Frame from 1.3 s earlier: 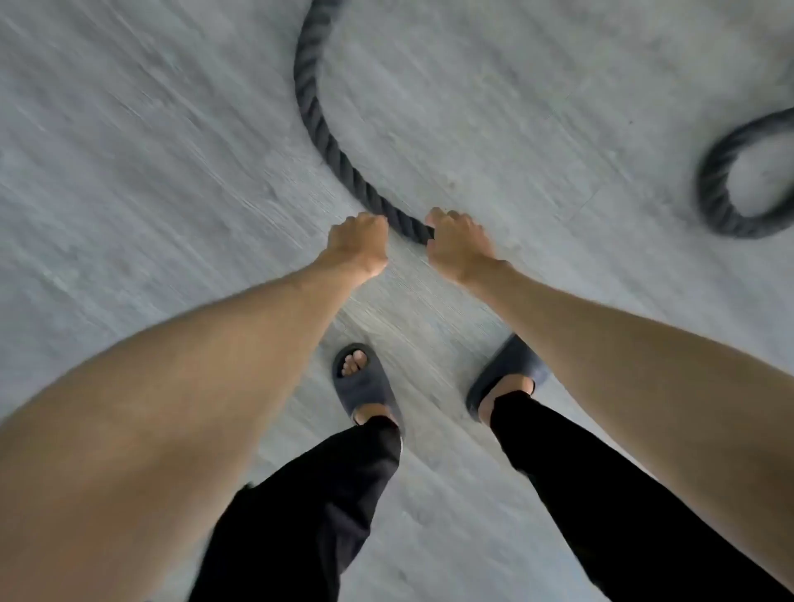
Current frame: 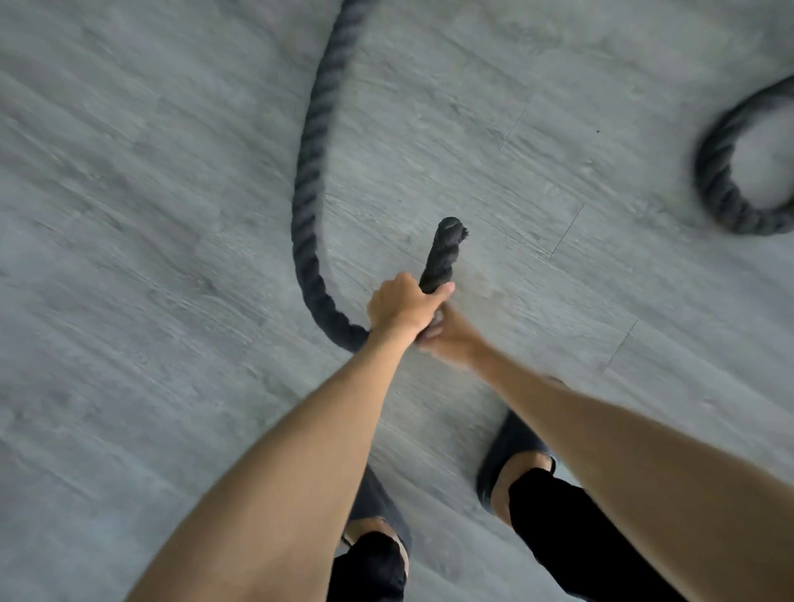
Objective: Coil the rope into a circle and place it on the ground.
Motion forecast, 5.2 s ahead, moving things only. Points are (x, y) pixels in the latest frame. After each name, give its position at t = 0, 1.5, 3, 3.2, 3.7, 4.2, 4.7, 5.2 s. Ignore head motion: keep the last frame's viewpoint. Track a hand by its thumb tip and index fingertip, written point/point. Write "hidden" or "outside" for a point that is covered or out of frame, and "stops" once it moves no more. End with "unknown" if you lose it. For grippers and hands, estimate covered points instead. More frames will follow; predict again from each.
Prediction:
thick dark gray battle rope: (320, 304) (442, 283) (510, 271) (525, 270) (543, 244) (569, 208) (556, 196) (555, 165)
left hand: (453, 281)/(418, 298) (501, 259)/(477, 250) (507, 248)/(477, 202) (518, 249)/(486, 210) (560, 283)/(520, 252) (560, 237)/(516, 169) (528, 230)/(479, 207) (539, 226)/(478, 186)
right hand: (422, 340)/(430, 304) (515, 315)/(546, 314) (562, 261)/(581, 225) (568, 273)/(610, 297) (583, 281)/(652, 273) (581, 254)/(628, 213) (562, 265)/(635, 255) (586, 237)/(630, 182)

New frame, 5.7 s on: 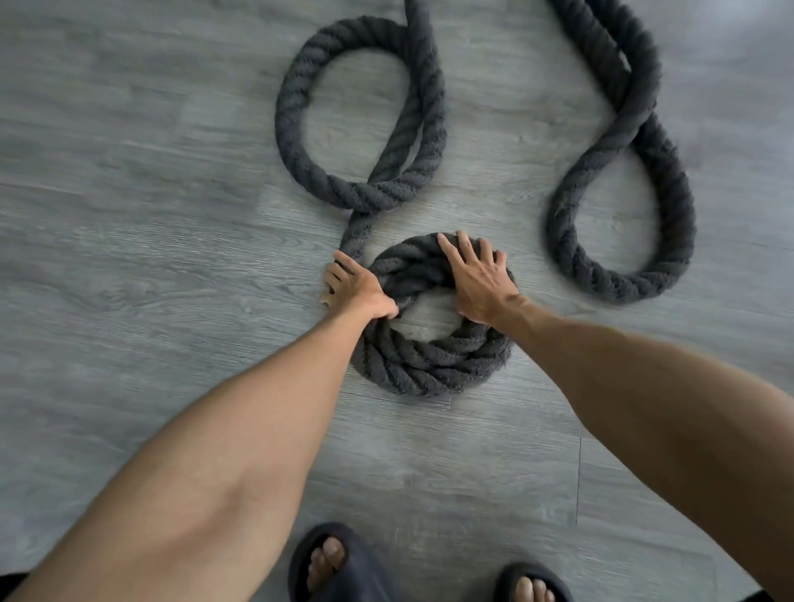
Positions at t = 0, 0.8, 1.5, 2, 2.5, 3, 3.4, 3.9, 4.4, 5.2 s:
thick dark gray battle rope: (403, 258) (437, 242) (466, 244) (456, 212) (418, 193) (415, 191) (393, 190) (405, 189) (388, 218) (383, 254)
left hand: (394, 317)/(333, 254) (433, 287)/(352, 255) (364, 253)/(356, 214) (386, 37)/(368, 68) (145, 118)/(141, 152) (194, 233)/(196, 193) (259, 288)/(256, 258) (284, 270)/(276, 233) (315, 281)/(286, 259) (316, 297)/(247, 295)
right hand: (466, 303)/(447, 236) (464, 268)/(458, 284) (391, 308)/(473, 261) (397, 317)/(440, 245) (438, 318)/(423, 234) (394, 306)/(427, 237) (426, 316)/(420, 243) (398, 249)/(442, 212) (404, 311)/(421, 268) (397, 320)/(406, 285)

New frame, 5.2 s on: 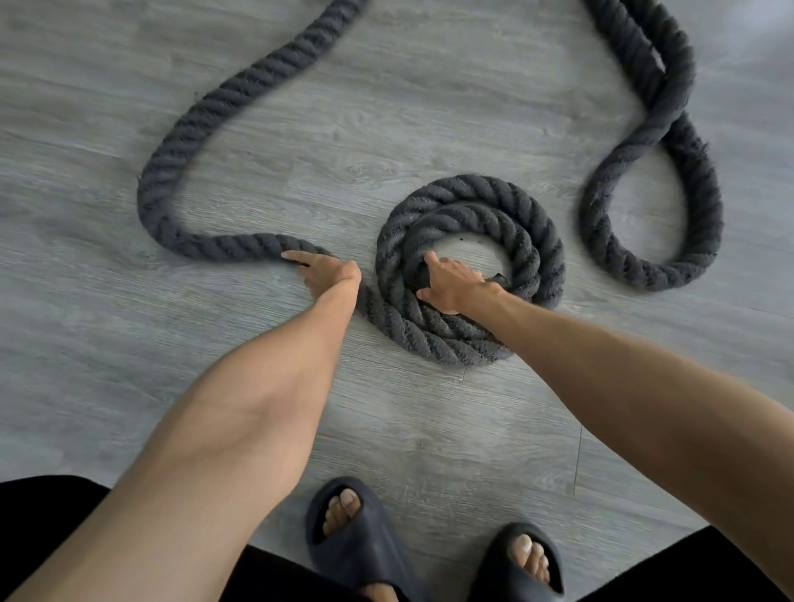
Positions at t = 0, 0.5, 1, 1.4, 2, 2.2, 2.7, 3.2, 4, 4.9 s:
thick dark gray battle rope: (409, 230) (396, 256) (403, 258) (410, 262) (451, 191) (458, 166) (438, 138) (440, 114) (442, 65) (438, 46)
left hand: (343, 267)/(279, 260) (334, 273)/(262, 311) (345, 295)/(320, 290) (347, 246)/(302, 223) (428, 263)/(362, 201) (415, 237)/(346, 185) (395, 214)/(312, 178) (393, 179)/(326, 120) (406, 122)/(334, 104) (398, 107)/(347, 70)
right hand: (419, 292)/(429, 260) (453, 360)/(423, 328) (385, 329)/(418, 293) (414, 361)/(413, 310) (468, 298)/(433, 272) (479, 275)/(454, 233) (459, 224)/(540, 237) (461, 192)/(535, 187) (469, 123)/(524, 89) (451, 137)/(491, 100)

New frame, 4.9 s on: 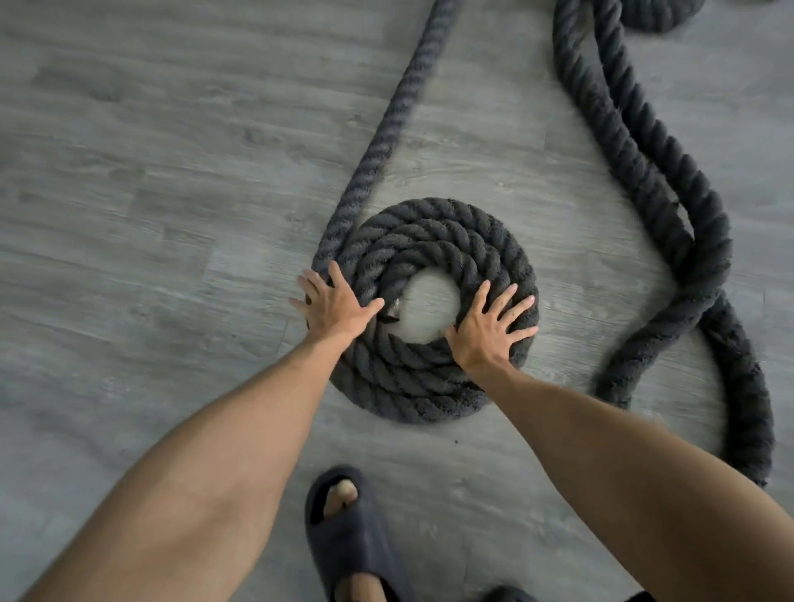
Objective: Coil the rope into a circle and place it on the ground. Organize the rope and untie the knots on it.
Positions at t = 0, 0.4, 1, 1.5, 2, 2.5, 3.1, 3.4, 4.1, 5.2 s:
thick dark gray battle rope: (428, 233) (442, 203) (448, 173) (448, 148) (459, 104) (473, 71) (462, 34) (453, 16) outside outside
left hand: (385, 299)/(331, 260) (421, 241)/(386, 179) (408, 217)/(394, 174) (415, 199)/(396, 147) (431, 157)/(397, 127) (445, 130)/(417, 72) (444, 72)/(408, 23) (431, 51)/(395, 19) (450, 27)/outside (550, 18)/outside
right hand: (444, 325)/(489, 283) (459, 287)/(484, 234) (459, 254)/(506, 222) (481, 233)/(501, 197) (499, 162)/(497, 121) (508, 131)/(498, 78) (501, 83)/(478, 36) (491, 52)/(478, 5) (503, 43)/(512, 2) outside

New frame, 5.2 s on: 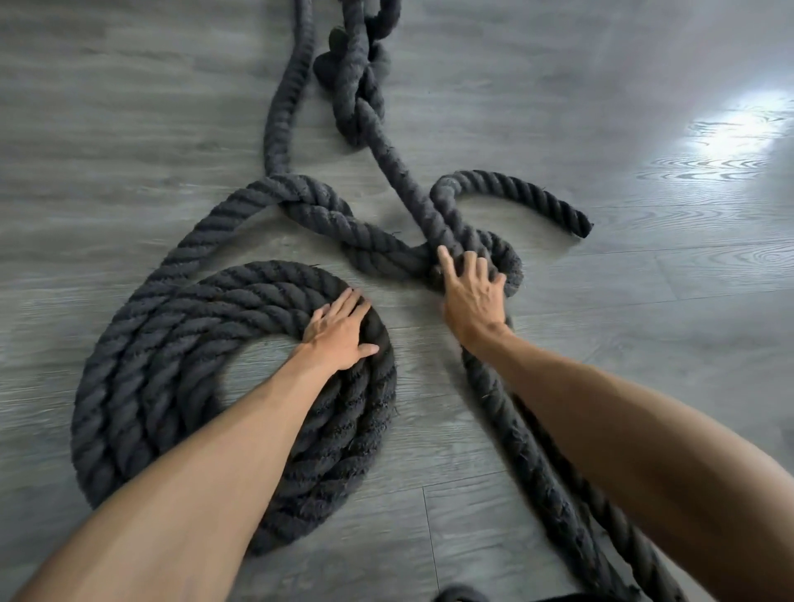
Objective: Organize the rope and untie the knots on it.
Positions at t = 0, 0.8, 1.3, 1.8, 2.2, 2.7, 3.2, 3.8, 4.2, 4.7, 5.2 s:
thick dark gray battle rope: (304, 292) (326, 323) (271, 303) (321, 301) (333, 300) (367, 322) (399, 359) (390, 368) (508, 427) (513, 393) (442, 340)
left hand: (378, 341)/(366, 293) (285, 336)/(266, 296) (192, 377)/(95, 357) (271, 417)/(181, 428) (209, 301)/(166, 299) (290, 315)/(258, 304) (321, 349)/(281, 330) (377, 218)/(395, 229) (433, 263)/(427, 273) (569, 246)/(543, 261) (525, 324)/(512, 312)
right hand: (463, 296)/(455, 248) (359, 320)/(371, 284) (324, 380)/(328, 320) (257, 386)/(307, 345) (248, 415)/(308, 345) (275, 478)/(309, 386) (331, 518)/(344, 453) (423, 327)/(363, 367) (676, 319)/(636, 340) (620, 347)/(585, 368) (493, 267)/(520, 262)

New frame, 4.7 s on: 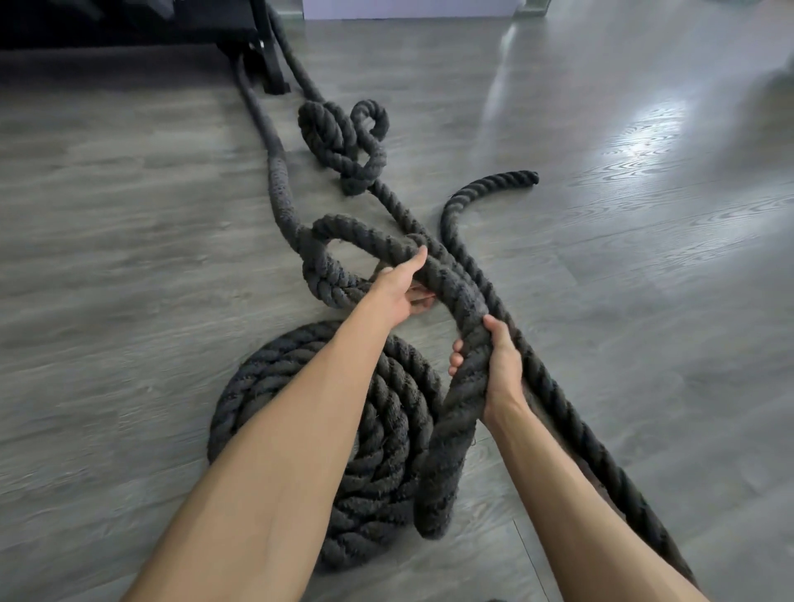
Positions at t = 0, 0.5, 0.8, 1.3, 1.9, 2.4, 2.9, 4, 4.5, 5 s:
thick dark gray battle rope: (416, 372) (366, 346) (380, 349) (385, 347) (385, 340) (346, 333) (354, 350) (333, 334) (331, 349) (320, 332)
left hand: (434, 252)/(426, 268) (428, 320)/(421, 313) (355, 269)/(326, 274) (345, 250)/(323, 260) (340, 167)/(317, 179) (286, 189)/(273, 208) (341, 262)/(306, 257) (210, 212)/(210, 228) (236, 206)/(234, 224) (237, 222)/(243, 219)
right hand: (478, 318)/(458, 340) (393, 280)/(419, 272) (394, 271)/(415, 275) (408, 260)/(418, 280) (427, 204)/(438, 225) (398, 214)/(407, 237) (375, 240)/(390, 264) (373, 317)/(400, 341) (343, 338)/(358, 280) (310, 344)/(345, 328)

